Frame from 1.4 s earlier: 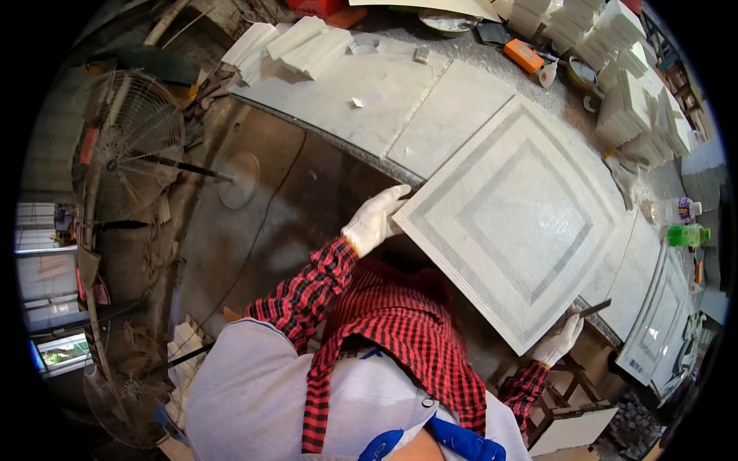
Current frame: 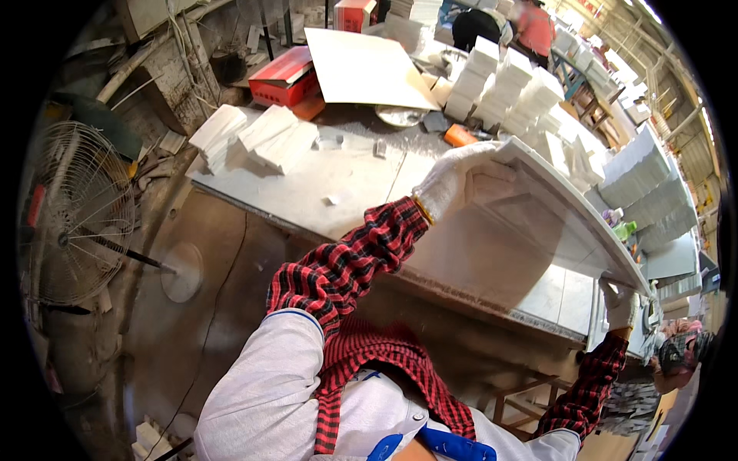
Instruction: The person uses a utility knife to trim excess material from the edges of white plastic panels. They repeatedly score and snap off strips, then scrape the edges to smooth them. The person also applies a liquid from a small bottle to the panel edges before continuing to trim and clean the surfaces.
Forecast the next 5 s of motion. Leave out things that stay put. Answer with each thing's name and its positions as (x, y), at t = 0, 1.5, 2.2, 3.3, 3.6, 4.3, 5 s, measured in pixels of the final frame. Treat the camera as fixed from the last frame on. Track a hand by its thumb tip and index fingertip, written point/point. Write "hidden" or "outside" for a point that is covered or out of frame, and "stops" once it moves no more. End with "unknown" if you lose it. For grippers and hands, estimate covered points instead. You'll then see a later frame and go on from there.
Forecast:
square marble tile with grey inlay: (542, 225) (559, 175) (564, 162) (559, 172) (557, 168) (554, 172) (552, 162)
long steel knife blade: hidden hidden (544, 157) (597, 128) (576, 104) (553, 85) hidden
left hand: (488, 146)/(505, 152) (531, 135)/(532, 129) (547, 120)/(547, 117) (549, 138)/(551, 137) stops
right hand: (605, 282)/(614, 267) (674, 276)/(667, 267) (542, 175)/(543, 177) (609, 135)/(607, 135) (586, 106)/(584, 109) (569, 89)/(568, 90) (596, 83)/(606, 90)

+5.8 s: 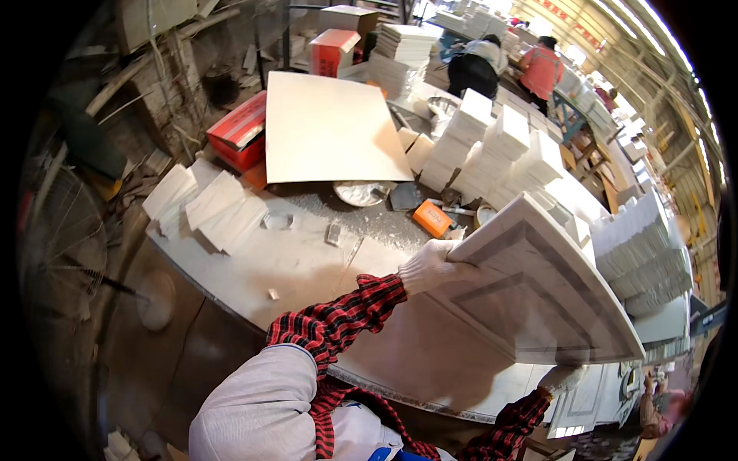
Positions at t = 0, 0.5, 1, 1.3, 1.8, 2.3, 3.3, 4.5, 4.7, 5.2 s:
square marble tile with grey inlay: (536, 294) (517, 338) (395, 381) (363, 369) (345, 363) (346, 364) (355, 354) (345, 349) stops
long steel knife blade: hidden hidden hidden hidden hidden hidden (407, 440) (375, 195) (368, 199) (401, 207)
left hand: (475, 274)/(478, 258) (467, 335)/(469, 311) (357, 371)/(360, 343) (346, 355)/(339, 334) (329, 336)/(318, 324) (357, 321)/(359, 304) (390, 316)/(411, 289) stops
right hand: (585, 360)/(586, 351) (539, 422)/(545, 415) (414, 434)/(413, 421) (377, 418)/(378, 410) (378, 417)/(378, 408) (374, 417)/(373, 409) (400, 436)/(397, 432) (388, 200)/(387, 197) (380, 200)/(379, 198) (420, 218)/(414, 213)

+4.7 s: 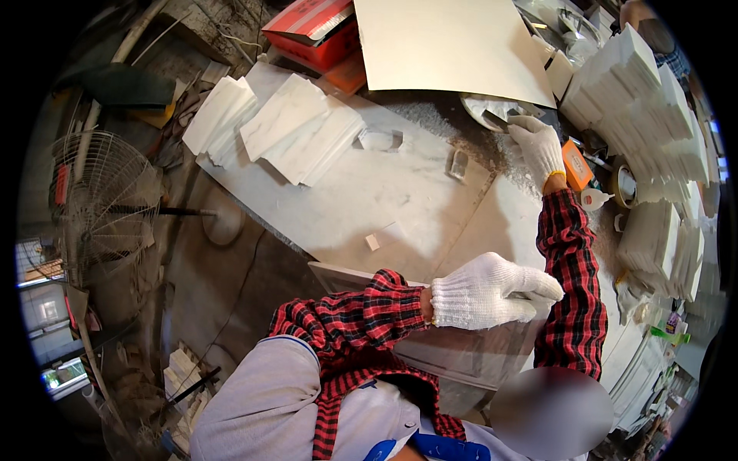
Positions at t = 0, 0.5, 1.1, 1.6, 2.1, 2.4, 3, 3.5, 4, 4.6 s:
long steel knife blade: (496, 120) (543, 146) (569, 321) (559, 328) (558, 333) (557, 337) (557, 337) (569, 337) (581, 311) (507, 123)
left hand: (527, 314)/(553, 292) (525, 305)/(551, 283) (528, 306)/(553, 261) (523, 309)/(550, 267) (521, 313)/(549, 274) (520, 312)/(549, 275) (520, 313)/(547, 276) (517, 315)/(548, 281) (517, 314)/(551, 285) (523, 313)/(553, 290)
right hand: (513, 127)/(508, 122) (565, 169)/(556, 157) (584, 349)/(580, 333) (572, 357)/(572, 341) (568, 363)/(573, 345) (565, 366)/(573, 349) (564, 370)/(573, 351) (568, 377)/(581, 359) (590, 341)/(589, 325) (527, 133)/(519, 127)

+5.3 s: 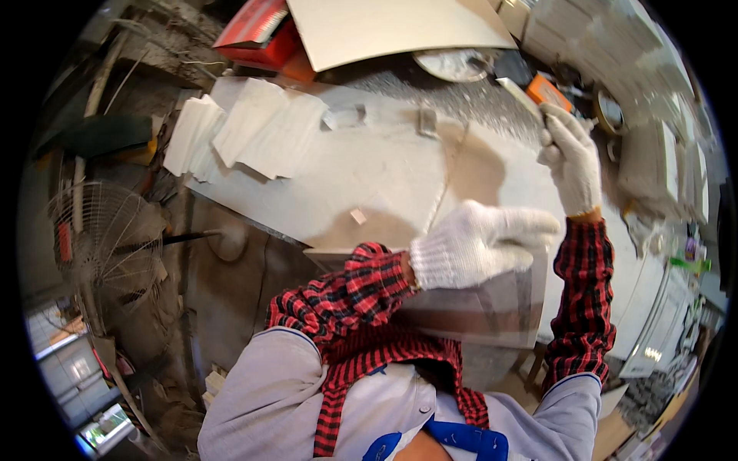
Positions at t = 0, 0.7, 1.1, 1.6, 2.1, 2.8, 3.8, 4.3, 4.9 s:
long steel knife blade: (522, 99) (572, 272) (572, 277) (573, 280) (571, 284) (600, 259) (465, 69) (465, 75) (465, 75)
small white glue bottle: (579, 130) (579, 130) (579, 130) (579, 130) (579, 130) (579, 130) (579, 130) (579, 130) (601, 193)
right hand: (555, 120)/(541, 109) (596, 295)/(593, 278) (589, 303)/(592, 282) (590, 309)/(594, 288) (586, 314)/(592, 294) (610, 295)/(614, 276) (485, 66)/(484, 61) (587, 153)/(598, 150) (597, 201)/(595, 185)

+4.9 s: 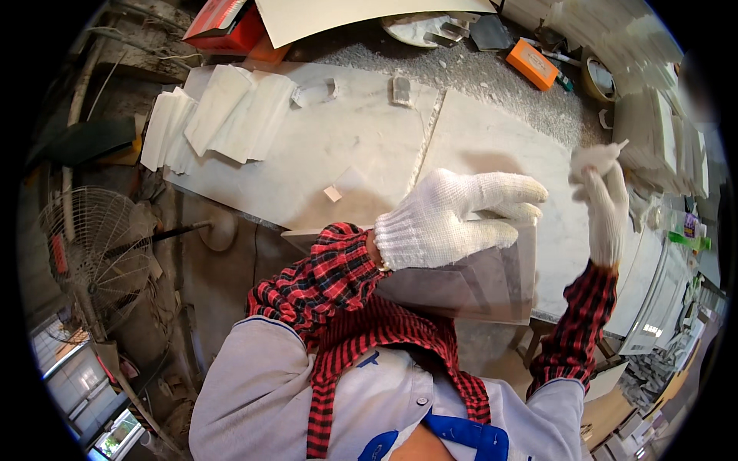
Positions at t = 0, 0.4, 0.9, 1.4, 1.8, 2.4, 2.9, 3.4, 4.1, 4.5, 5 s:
small white glue bottle: (595, 160) (585, 259) (585, 260) (585, 262) (584, 260) (583, 262) (585, 263) (584, 262) (597, 255) (593, 161) (587, 133)
left hand: (505, 236)/(534, 189) (502, 236)/(529, 186) (503, 237)/(531, 187) (506, 239)/(531, 185) (506, 241)/(530, 179) (500, 197)/(509, 134) (493, 181)/(500, 126) (489, 179)/(498, 126) (487, 177)/(497, 126) (482, 178)/(491, 131) (474, 166)/(479, 121)
right hand: (591, 169)/(588, 153) (587, 269)/(585, 239) (589, 266)/(589, 239) (590, 266)/(590, 243) (591, 266)/(592, 242) (591, 267)/(594, 246) (592, 266)/(595, 246) (591, 267)/(595, 245) (610, 258)/(608, 236) (588, 164)/(587, 151) (577, 133)/(587, 131)

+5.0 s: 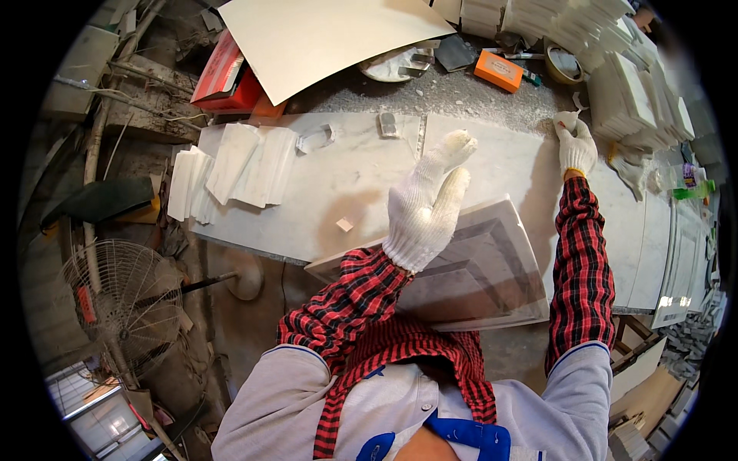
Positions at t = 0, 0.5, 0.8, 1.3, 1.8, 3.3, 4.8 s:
square marble tile with grey inlay: (459, 274) (459, 274) (447, 276) (445, 281) (406, 279) (407, 266) (448, 275)
long steel knife blade: (411, 73) (411, 73) (411, 73) (411, 73) (411, 73) (422, 68) (552, 200)
left hand: (458, 177)/(454, 137) (464, 175)/(463, 138) (466, 175)/(467, 140) (468, 195)/(454, 148) (452, 249)/(439, 204) (453, 251)/(437, 211) (447, 253)/(433, 213)
right hand: (559, 124)/(569, 119) (588, 197)/(591, 187) (546, 267)/(543, 248) (533, 261)/(531, 259) (577, 233)/(556, 227) (436, 58)/(434, 58) (590, 209)/(583, 195)

